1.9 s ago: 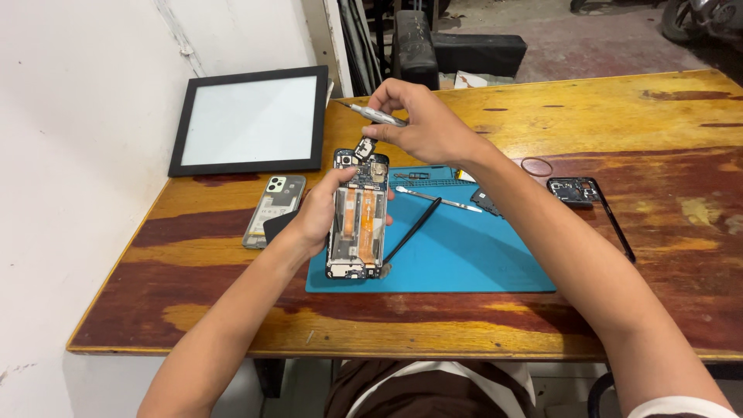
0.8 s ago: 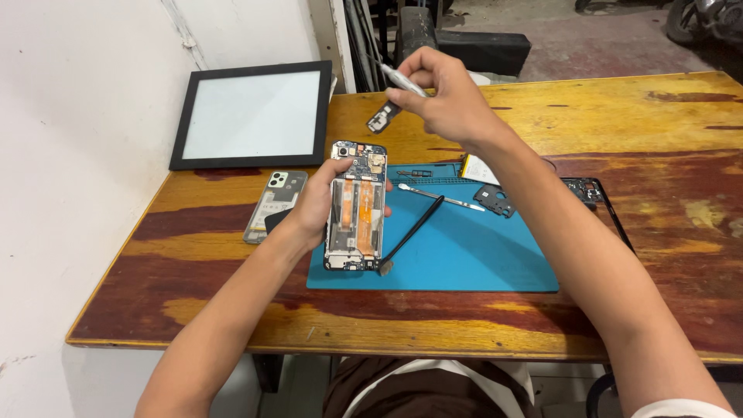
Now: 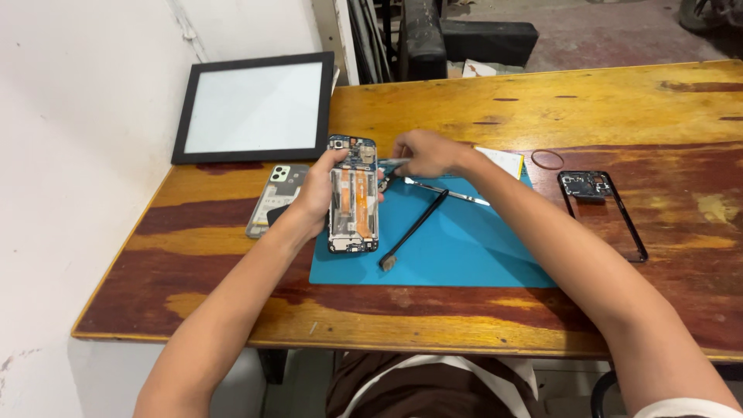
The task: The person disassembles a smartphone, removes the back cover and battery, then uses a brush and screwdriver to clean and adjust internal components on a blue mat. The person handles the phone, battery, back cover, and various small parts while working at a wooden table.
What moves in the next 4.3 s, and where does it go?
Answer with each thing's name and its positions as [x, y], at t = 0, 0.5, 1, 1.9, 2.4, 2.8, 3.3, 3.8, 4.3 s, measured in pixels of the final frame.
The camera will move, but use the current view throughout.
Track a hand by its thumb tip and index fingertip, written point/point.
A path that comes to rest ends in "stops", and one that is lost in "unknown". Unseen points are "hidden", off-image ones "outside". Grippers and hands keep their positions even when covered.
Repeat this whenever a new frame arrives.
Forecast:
opened smartphone chassis: [353, 194] [354, 202] [344, 222] [342, 240] [342, 240] [342, 241] stops
silver precision screwdriver: [397, 161] [425, 172] [428, 173] [435, 176] stops
black cleaning brush: [414, 229] [414, 229] [409, 240] [416, 206] [438, 222] [424, 200] [434, 210] [427, 214] [418, 207]
left hand: [344, 151]/[380, 168] [357, 162]/[384, 180] [367, 189]/[375, 202] [377, 232]/[377, 229] [375, 232]/[382, 226] [377, 234]/[384, 227] stops
right hand: [398, 173]/[396, 160] [436, 182]/[437, 172] [422, 235]/[419, 221] [430, 219]/[396, 201] [450, 223]/[426, 217] [437, 213]/[409, 195] [447, 217]/[437, 215] [444, 223]/[423, 215] [434, 219]/[409, 206]

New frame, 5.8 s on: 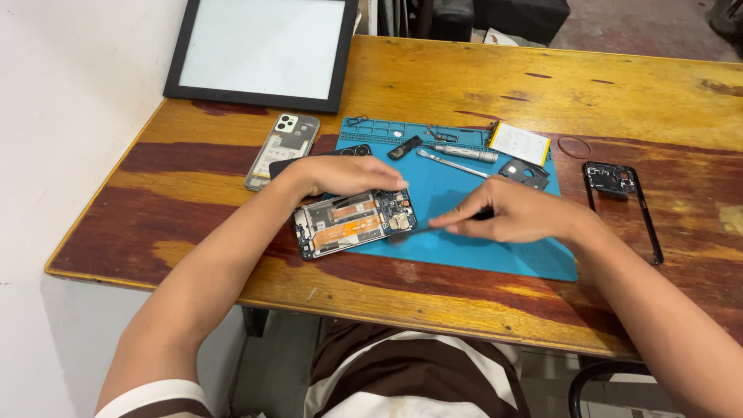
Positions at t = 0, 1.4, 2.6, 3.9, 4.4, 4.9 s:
black cleaning brush: [443, 224] [444, 220] [451, 212] [439, 205] [426, 207] [454, 186]
left hand: [405, 184]/[400, 198] [407, 192]/[401, 210] [406, 190]/[401, 207] [403, 154]/[401, 196] [400, 149]/[397, 194] [402, 153]/[395, 179]
right hand: [455, 233]/[432, 225] [459, 233]/[435, 221] [457, 217]/[479, 229] [452, 215]/[448, 212] [435, 218]/[430, 213] [463, 193]/[463, 192]

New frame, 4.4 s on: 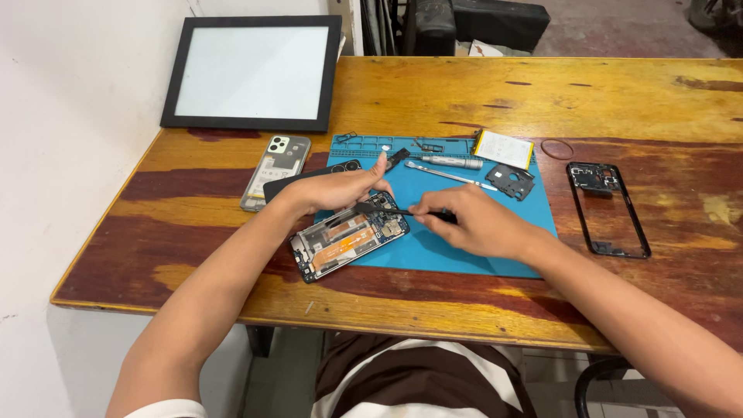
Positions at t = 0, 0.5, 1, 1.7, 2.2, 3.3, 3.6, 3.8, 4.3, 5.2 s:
black cleaning brush: [411, 212] [437, 190] [443, 207] [518, 198] stops
flat metal pry tool: [450, 176] [450, 176] [450, 176] [448, 179] [446, 170] [422, 205] [422, 207] stops
left hand: [385, 158]/[387, 202] [387, 162]/[384, 187] [386, 164]/[386, 193] [392, 170]/[390, 197] [394, 167]/[392, 195] [399, 213]/[397, 216] stops
right hand: [422, 223]/[417, 218] [447, 196]/[448, 196] [457, 218]/[451, 216] [477, 192]/[475, 182] [475, 178]/[469, 169] [418, 212]/[440, 200] [418, 212]/[439, 203] [417, 214]/[433, 205] [418, 214]/[434, 209] [418, 212]/[433, 211]

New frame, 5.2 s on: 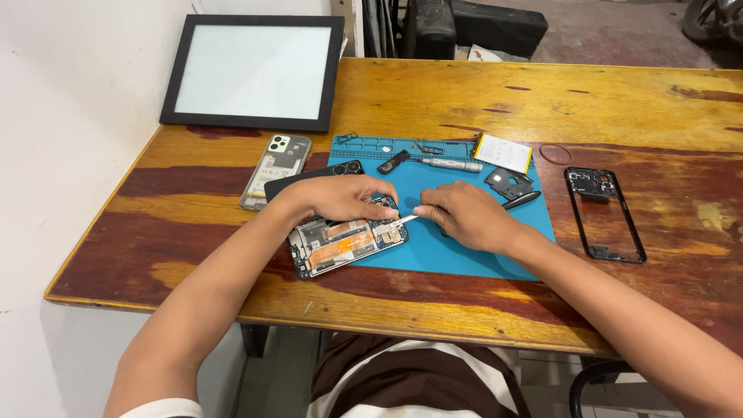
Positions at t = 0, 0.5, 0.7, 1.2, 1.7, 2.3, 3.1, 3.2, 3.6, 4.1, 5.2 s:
black cleaning brush: [514, 203] [514, 203] [514, 203] [514, 203] [514, 203] [514, 203] [514, 203] [514, 203] [514, 203] [514, 203] [489, 221]
flat metal pry tool: [420, 214] [422, 214] [420, 215] [418, 215] [419, 215] [421, 211] [415, 209] [415, 209] [414, 213] [416, 215] [454, 194]
right hand: [416, 214]/[431, 213] [421, 215]/[434, 208] [418, 217]/[432, 210] [419, 215]/[433, 211] [418, 216]/[431, 212] [419, 215]/[428, 207] [419, 209]/[436, 208] [419, 210]/[437, 210] [416, 209]/[432, 218] [414, 206]/[435, 225] [494, 226]/[492, 213]

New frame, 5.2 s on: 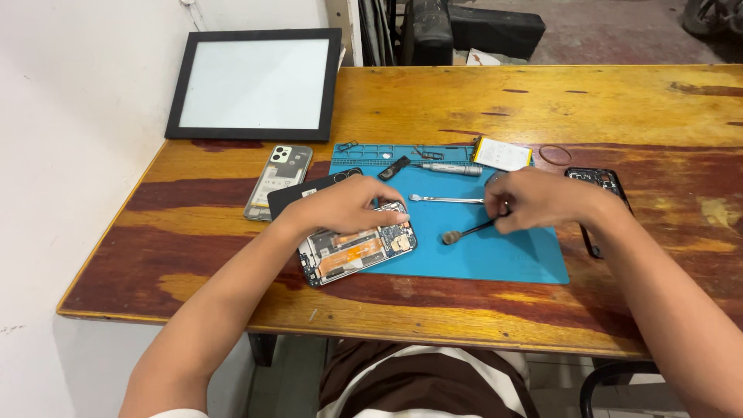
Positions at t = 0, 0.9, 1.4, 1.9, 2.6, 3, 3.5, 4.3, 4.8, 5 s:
opened smartphone chassis: [356, 245] [375, 248] stops
black cleaning brush: [488, 224] [480, 201] [479, 194] [476, 201] [475, 220] [472, 223] [471, 212] stops
left hand: [401, 223]/[398, 221] [392, 275]/[401, 249] [387, 282]/[395, 252] [382, 280]/[392, 252] [367, 283]/[390, 257] stops
right hand: [497, 227]/[494, 214] [493, 211]/[493, 197] [487, 205]/[481, 194] [479, 215]/[471, 207] [459, 239]/[439, 228] [458, 239]/[437, 228] [458, 231]/[437, 219] stops

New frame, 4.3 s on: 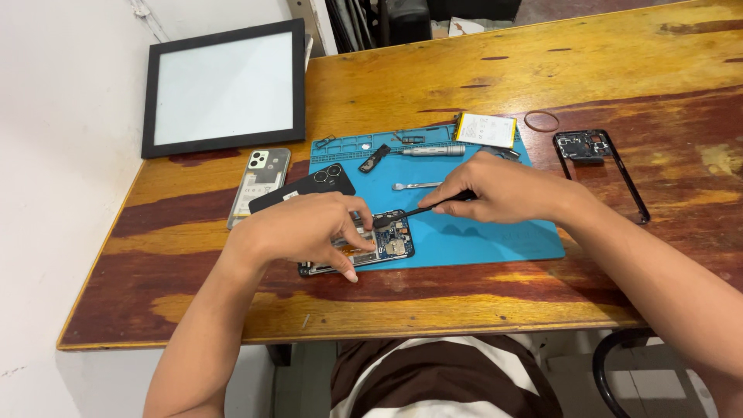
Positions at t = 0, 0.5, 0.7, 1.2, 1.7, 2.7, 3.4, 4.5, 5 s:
black cleaning brush: [425, 208] [425, 208] [423, 209] [422, 216] [423, 223] [426, 223] [427, 229] [423, 214] [419, 197]
right hand: [442, 215]/[419, 206] [447, 215]/[418, 207] [445, 215]/[416, 207] [442, 221]/[418, 213] [442, 225]/[419, 217] [445, 228]/[420, 222] [446, 229]/[419, 222] [442, 217]/[417, 207] [437, 207]/[419, 196]

